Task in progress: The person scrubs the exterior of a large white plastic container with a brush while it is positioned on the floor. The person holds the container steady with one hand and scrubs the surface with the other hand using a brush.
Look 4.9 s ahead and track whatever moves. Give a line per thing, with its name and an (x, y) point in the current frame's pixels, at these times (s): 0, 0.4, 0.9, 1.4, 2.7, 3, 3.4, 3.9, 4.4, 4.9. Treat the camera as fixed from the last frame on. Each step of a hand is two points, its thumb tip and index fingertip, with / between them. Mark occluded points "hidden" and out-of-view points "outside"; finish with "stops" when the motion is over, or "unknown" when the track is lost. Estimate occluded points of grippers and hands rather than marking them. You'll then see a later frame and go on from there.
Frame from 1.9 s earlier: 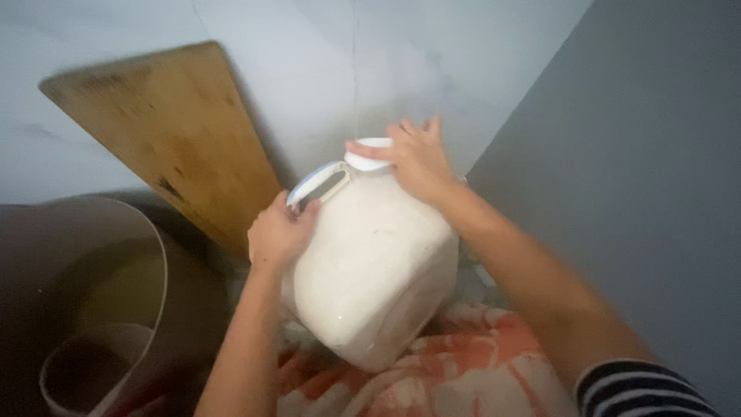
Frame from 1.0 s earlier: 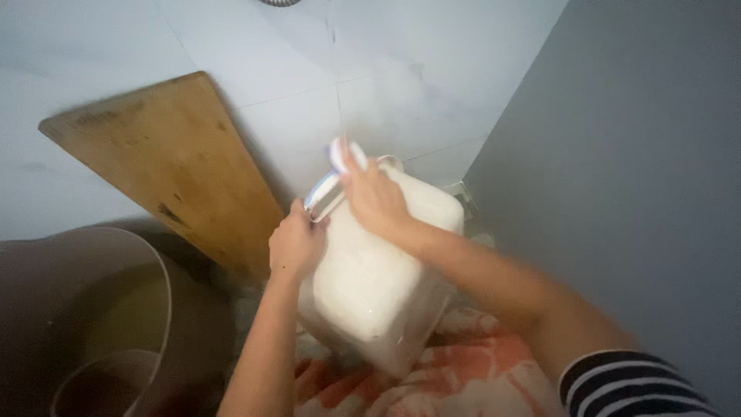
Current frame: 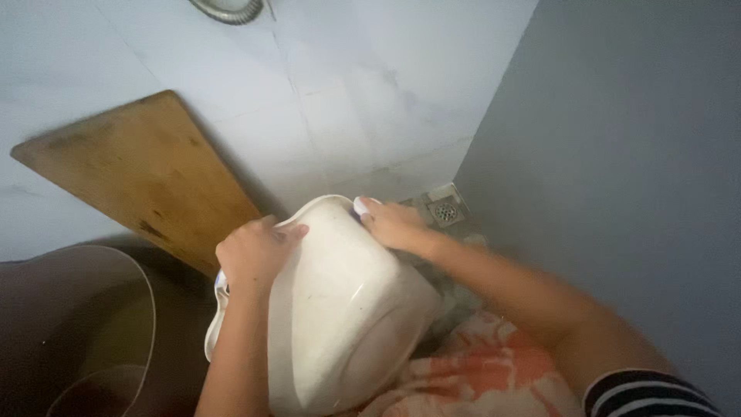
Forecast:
large white plastic container: (336, 310) (343, 288) (352, 260) (353, 269) (361, 261) (360, 259) (359, 260) (362, 260) (363, 268) (358, 271)
white scrub brush with purple bristles: (366, 208) (377, 191) (381, 189) (363, 188) (304, 197) (307, 197) (331, 182) (314, 200) (368, 188) (329, 210)
left hand: (306, 231)/(278, 236) (302, 223)/(282, 231) (262, 243)/(260, 248) (258, 229)/(275, 240) (261, 219)/(273, 218) (270, 219)/(277, 219) (270, 219)/(279, 219) (272, 217)/(280, 219) (269, 229)/(276, 235) (267, 240)/(275, 261)
right hand: (364, 216)/(362, 198) (374, 192)/(378, 177) (384, 206)/(372, 172) (370, 204)/(358, 176) (315, 207)/(289, 213) (316, 206)/(290, 214) (325, 194)/(301, 201) (326, 210)/(297, 209) (365, 200)/(343, 182) (339, 224)/(315, 206)

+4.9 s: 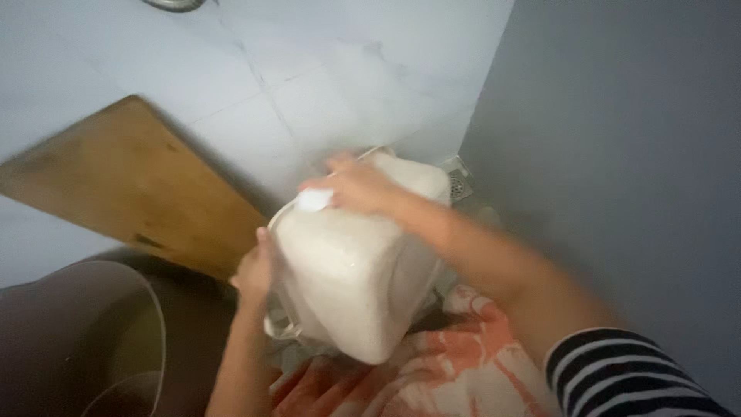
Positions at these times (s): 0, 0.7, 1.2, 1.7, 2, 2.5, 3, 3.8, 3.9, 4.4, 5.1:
large white plastic container: (357, 255) (349, 266) (351, 269) (356, 268) (354, 268) (353, 268) (353, 274) (345, 272) (342, 270) stops
white scrub brush with purple bristles: (320, 196) (331, 186) (374, 163) (365, 167) (367, 160) (318, 201) (308, 235) (328, 187) (370, 156) (354, 170) (321, 184)
left hand: (260, 232)/(273, 252) (245, 226)/(262, 253) (243, 244)/(256, 268) (249, 242)/(262, 262) (248, 237)/(260, 253) (251, 236)/(263, 254) (245, 240)/(260, 257) (235, 253)/(250, 275) (233, 257)/(253, 276) (232, 256)/(248, 271) (233, 267)/(247, 284)
right hand: (331, 209)/(305, 193) (333, 194)/(311, 176) (371, 175)/(361, 153) (369, 169)/(373, 155) (373, 162)/(383, 167) (323, 207)/(327, 201) (316, 242)/(316, 224) (326, 208)/(328, 183) (355, 170)/(366, 156) (333, 156)/(338, 166) (321, 171)/(322, 178)

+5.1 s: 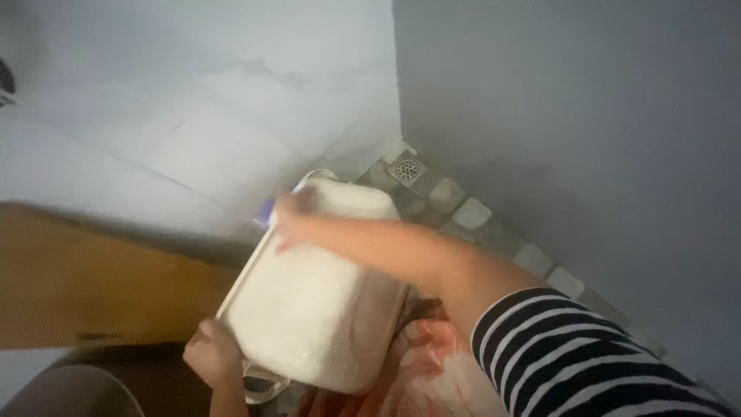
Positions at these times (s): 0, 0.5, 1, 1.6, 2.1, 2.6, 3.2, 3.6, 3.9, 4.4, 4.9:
large white plastic container: (315, 292) (312, 292) (312, 321) (310, 297) (322, 322) (328, 320) (327, 319) (331, 316) (329, 317) (343, 328) (345, 266)
white scrub brush with purple bristles: (274, 211) (292, 187) (282, 294) (363, 159) (311, 216) (357, 197) (345, 198) (328, 197) (330, 199) (370, 218) (355, 123)
left hand: (206, 325)/(225, 337) (204, 333)/(219, 346) (260, 262)/(256, 272) (253, 245)/(253, 248) (278, 266)/(272, 267) (278, 265)/(274, 265) (274, 265)/(272, 268) (278, 268)/(280, 276) (277, 268)/(277, 272) (328, 218)/(311, 238) (240, 204)/(248, 238)
right hand: (269, 199)/(275, 204) (268, 188)/(269, 197) (268, 286)/(278, 297) (368, 177)/(364, 148) (313, 229)/(307, 204) (350, 208)/(354, 181) (340, 208)/(346, 181) (325, 209)/(329, 182) (327, 211)/(332, 186) (368, 227)/(374, 207) (341, 120)/(357, 111)

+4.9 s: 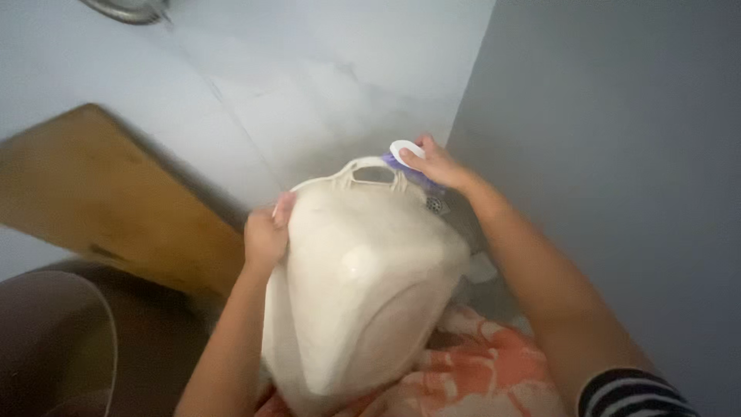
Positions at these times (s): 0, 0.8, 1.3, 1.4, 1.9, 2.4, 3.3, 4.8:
large white plastic container: (361, 284) (332, 300) (329, 305) (341, 295) (359, 293) (364, 293) (369, 296) (353, 301)
white scrub brush with purple bristles: (410, 160) (332, 218) (380, 175) (390, 160) (343, 207) (325, 213) (330, 224) (332, 204)
left hand: (290, 197)/(282, 229) (264, 232)/(258, 227) (263, 239)/(254, 256) (265, 235)/(258, 251) (292, 231)/(287, 249) (294, 234)/(291, 255) (271, 262)/(269, 247) (270, 242)/(265, 261)
right hand: (401, 153)/(413, 150) (326, 230)/(334, 199) (376, 179)/(391, 160) (387, 164)/(402, 148) (342, 213)/(345, 197) (327, 219)/(328, 200) (345, 229)/(329, 208) (343, 192)/(327, 190)

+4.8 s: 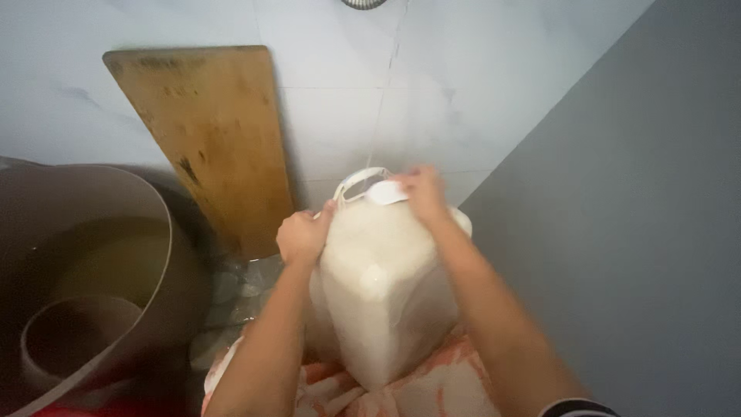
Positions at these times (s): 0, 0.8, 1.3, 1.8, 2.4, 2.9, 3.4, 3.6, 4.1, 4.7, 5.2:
large white plastic container: (384, 278) (390, 277) (393, 277) (391, 273) (397, 273) (401, 271) (396, 269) (398, 269) (401, 270) stops
white scrub brush with purple bristles: (389, 191) (374, 199) (384, 197) (384, 199) (382, 201) (380, 197) (369, 204) (366, 204) (367, 207) (389, 194) (449, 158)
left hand: (335, 202)/(317, 219) (329, 196)/(323, 224) (324, 192)/(325, 227) (319, 190)/(327, 220) (329, 189)/(338, 212) (334, 184)/(342, 200) (327, 183)/(345, 200) (334, 183)/(342, 200) (341, 183)/(346, 196) (341, 183)/(350, 198) (346, 186)/(349, 203)
right hand: (402, 184)/(389, 178) (386, 196)/(380, 191) (395, 194)/(386, 186) (394, 188)/(386, 184) (393, 193)/(380, 185) (391, 189)/(381, 180) (383, 196)/(372, 188) (377, 199)/(368, 192) (378, 204)/(370, 197) (403, 186)/(391, 178) (464, 164)/(464, 153)

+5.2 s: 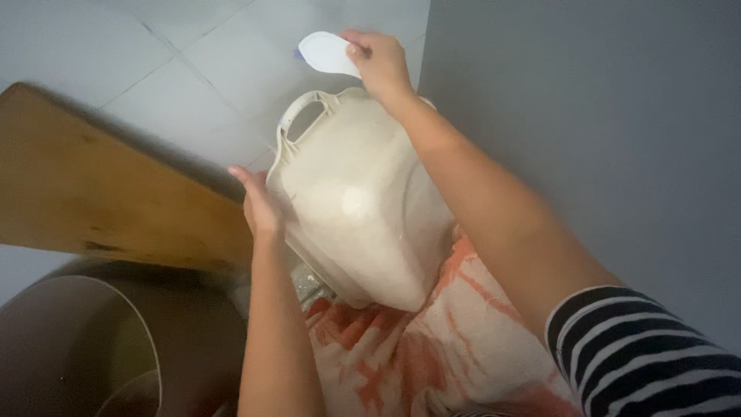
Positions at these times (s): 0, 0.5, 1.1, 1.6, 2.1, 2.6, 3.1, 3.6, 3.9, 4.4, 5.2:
white scrub brush with purple bristles: (331, 54) (314, 138) (311, 134) (298, 135) (301, 128) (311, 142) (303, 127) (297, 124) (298, 139) (294, 127) (292, 145)
left hand: (233, 166)/(269, 172) (235, 166)/(275, 170) (244, 167)/(272, 174) (236, 170)/(275, 177) (243, 167)/(281, 182) (244, 165)/(282, 183) (234, 166)/(276, 175) (239, 169)/(262, 179) (242, 172)/(263, 179) (248, 175)/(267, 181) (243, 174)/(257, 182)
right hand: (350, 49)/(344, 36) (322, 157)/(308, 124) (321, 157)/(298, 133) (309, 158)/(287, 127) (313, 156)/(295, 124) (318, 158)/(301, 124) (317, 147)/(299, 116) (305, 149)/(289, 118) (307, 155)/(290, 123) (304, 155)/(291, 122) (296, 158)/(291, 123)

